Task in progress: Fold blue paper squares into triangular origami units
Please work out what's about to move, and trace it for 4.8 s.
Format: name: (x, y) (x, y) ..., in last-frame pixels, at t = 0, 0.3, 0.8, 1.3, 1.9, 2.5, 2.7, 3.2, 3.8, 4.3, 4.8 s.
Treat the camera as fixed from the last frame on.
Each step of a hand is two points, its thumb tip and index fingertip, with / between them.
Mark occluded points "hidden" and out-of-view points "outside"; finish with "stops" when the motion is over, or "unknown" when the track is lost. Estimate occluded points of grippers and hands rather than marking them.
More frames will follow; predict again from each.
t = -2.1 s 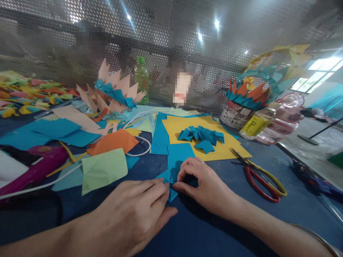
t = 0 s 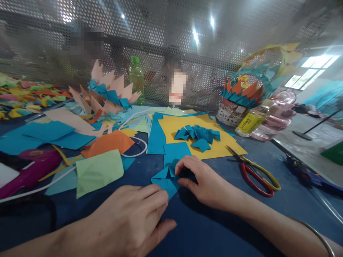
partly folded blue paper square: (167, 181) (167, 181) (168, 181) (170, 183) (171, 182) (172, 181) (172, 181) (172, 180) (173, 182) (174, 182) (174, 186)
left hand: (177, 218)/(168, 211) (175, 215)/(166, 218) (173, 210)/(166, 214) (170, 211)/(170, 207) (172, 215)/(169, 205) (169, 209)/(172, 204) (172, 211)/(174, 203) (175, 212)/(173, 201) (180, 214)/(169, 212) (177, 212)/(165, 215) (174, 212)/(167, 212)
right hand: (181, 180)/(179, 178) (178, 176)/(169, 179) (177, 185)/(178, 188) (180, 191)/(176, 190) (186, 190)/(180, 198) (186, 190)/(182, 198) (188, 190)/(182, 199) (193, 192)/(182, 201) (197, 190)/(184, 203) (194, 190)/(186, 202) (195, 180)/(176, 186)

